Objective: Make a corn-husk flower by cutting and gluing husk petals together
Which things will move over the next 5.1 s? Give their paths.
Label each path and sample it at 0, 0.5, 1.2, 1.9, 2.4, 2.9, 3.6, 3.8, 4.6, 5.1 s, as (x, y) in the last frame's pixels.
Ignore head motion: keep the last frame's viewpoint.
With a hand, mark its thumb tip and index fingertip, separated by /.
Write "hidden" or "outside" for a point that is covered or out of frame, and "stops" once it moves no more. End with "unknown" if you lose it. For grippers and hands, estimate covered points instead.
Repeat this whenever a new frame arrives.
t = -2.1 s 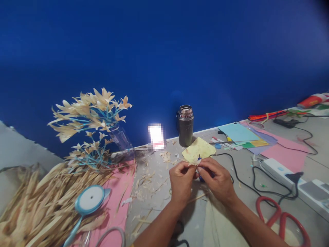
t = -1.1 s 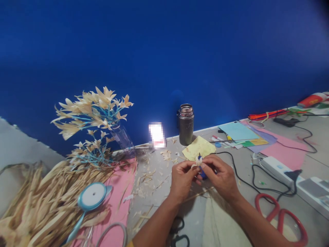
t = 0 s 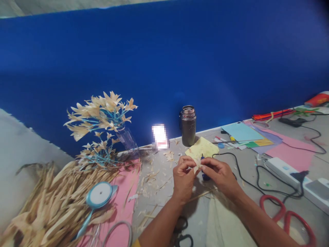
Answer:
small corn-husk flower: (197, 167) (198, 170) (185, 177) (181, 181) (183, 182) (176, 175) (163, 180) (158, 177) (152, 176) (173, 177)
small husk petal piece: hidden hidden hidden hidden hidden hidden (167, 157) (167, 157) (165, 158) (174, 174)
left hand: (202, 168)/(198, 169) (201, 171)/(201, 172) (187, 178)/(188, 182) (179, 179)/(181, 180) (180, 182)/(182, 180) (180, 175)/(176, 177) (166, 183)/(164, 184) (160, 181)/(159, 183) (157, 179)/(157, 183) (174, 175)/(172, 179)
right hand: (201, 167)/(199, 166) (199, 169)/(200, 176) (195, 177)/(194, 183) (198, 171)/(197, 175) (203, 171)/(209, 182) (194, 179)/(197, 189) (191, 166)/(193, 170) (182, 161)/(182, 163) (168, 163)/(171, 166) (174, 175)/(178, 177)

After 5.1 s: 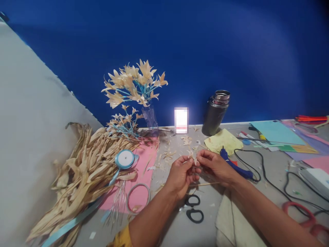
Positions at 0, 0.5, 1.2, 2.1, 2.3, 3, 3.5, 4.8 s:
small corn-husk flower: (194, 158) (198, 159) (190, 153) (206, 141) (207, 141) (208, 140) (209, 140) (212, 135)
small husk petal piece: (196, 156) (201, 159) (203, 158) hidden hidden hidden hidden hidden
blue hot glue gun: (230, 163) (230, 163) (230, 163) (230, 163) (229, 162) (237, 153) (237, 153) (231, 158)
left hand: (197, 158)/(192, 161) (200, 159)/(195, 160) (194, 152)/(189, 155) (210, 137)/(204, 140) (211, 138)/(205, 141) unknown
right hand: (196, 157)/(198, 160) (200, 159)/(201, 161) (203, 159)/(205, 164) (233, 168)/(230, 163) (233, 168)/(228, 160) (235, 160)/(232, 163) (236, 160)/(233, 163) (235, 165)/(228, 156)

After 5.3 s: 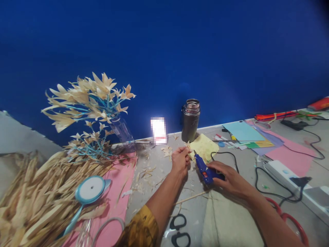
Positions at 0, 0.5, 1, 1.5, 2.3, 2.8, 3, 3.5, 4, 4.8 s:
small corn-husk flower: (189, 147) (188, 147) (187, 145) (195, 152) (203, 154) (209, 160) (208, 160) (212, 163) stops
blue hot glue gun: (206, 172) (207, 173) (207, 171) (206, 170) (219, 172) stops
left hand: (191, 147)/(187, 150) (191, 147)/(187, 151) (189, 145)/(185, 149) (197, 150)/(194, 153) (207, 156)/(201, 158) (211, 158)/(207, 159) (211, 158)/(206, 159) (214, 161)/(208, 160) (216, 161)/(212, 163) (219, 161)/(215, 165)
right hand: (210, 178)/(204, 168) (211, 178)/(203, 168) (211, 177)/(203, 168) (209, 159)/(207, 160) (215, 151)/(213, 154) (226, 152)/(224, 153) (225, 154)/(223, 154) (229, 155)/(227, 156) (221, 157)/(219, 155) (214, 157)/(214, 157)

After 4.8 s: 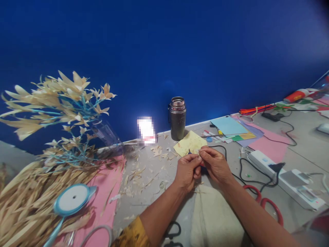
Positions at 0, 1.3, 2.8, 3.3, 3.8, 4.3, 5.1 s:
left hand: (203, 157)/(201, 161) (200, 154)/(196, 157) (200, 155)/(197, 159) (198, 156)/(196, 158) (197, 157)/(194, 158) (196, 156)/(193, 158) (198, 158)/(195, 159)
right hand: (199, 153)/(200, 153) (206, 155)/(202, 156) (204, 154)/(202, 155) (202, 155)/(201, 155) (200, 156)/(198, 157) stops

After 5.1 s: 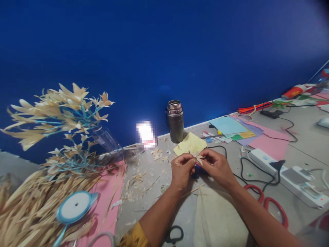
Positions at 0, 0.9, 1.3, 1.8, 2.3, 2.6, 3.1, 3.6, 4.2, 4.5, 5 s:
small corn-husk flower: (198, 158) (196, 159) (198, 159) (194, 157) (197, 158) (197, 156) (198, 156) (197, 155) (195, 157) (195, 158) (188, 165)
left hand: (197, 159)/(195, 161) (198, 160)/(195, 165) (198, 161)/(197, 162) (197, 157)/(193, 160) (196, 160)/(198, 163) (195, 159)/(198, 162) (195, 157)/(198, 162) (197, 158)/(196, 160) (195, 159)/(196, 163) (193, 159)/(196, 162) (185, 170)/(187, 172)
right hand: (198, 160)/(199, 161) (197, 161)/(201, 162) (197, 161)/(200, 161) (197, 158)/(199, 160) (198, 158)/(201, 163) (196, 157)/(200, 162) (197, 157)/(198, 163) (197, 158)/(198, 163) (198, 158)/(195, 161) (199, 159)/(195, 161) (196, 162)/(192, 164)

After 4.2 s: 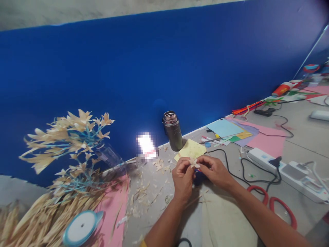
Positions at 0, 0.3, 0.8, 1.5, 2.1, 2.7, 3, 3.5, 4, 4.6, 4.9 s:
small corn-husk flower: (194, 163) (194, 164) (188, 170) (161, 196) (155, 200) (152, 197) (142, 203) outside (151, 237) (165, 239) (165, 239)
black-handled scissors: (184, 242) (184, 242) (184, 242) (184, 242) outside outside outside outside (172, 215) stops
thin wooden stick: (196, 200) (196, 200) (196, 200) (196, 200) (196, 200) (196, 200) (196, 200) (182, 206) (179, 181) (182, 182) (185, 184)
left hand: (194, 165)/(196, 169) (192, 166)/(195, 168) (185, 177)/(187, 179) (157, 210)/(160, 215) (153, 208)/(149, 213) (155, 202)/(152, 205) (147, 207)/(141, 209) outside outside outside outside
right hand: (197, 164)/(195, 167) (198, 165)/(195, 167) (196, 169)/(193, 170) (186, 201)/(190, 205) outside (184, 246)/(181, 245) (184, 246)/(182, 241) (174, 205)/(181, 207) (175, 191)/(183, 199) (173, 195)/(183, 196) (174, 195)/(183, 195)

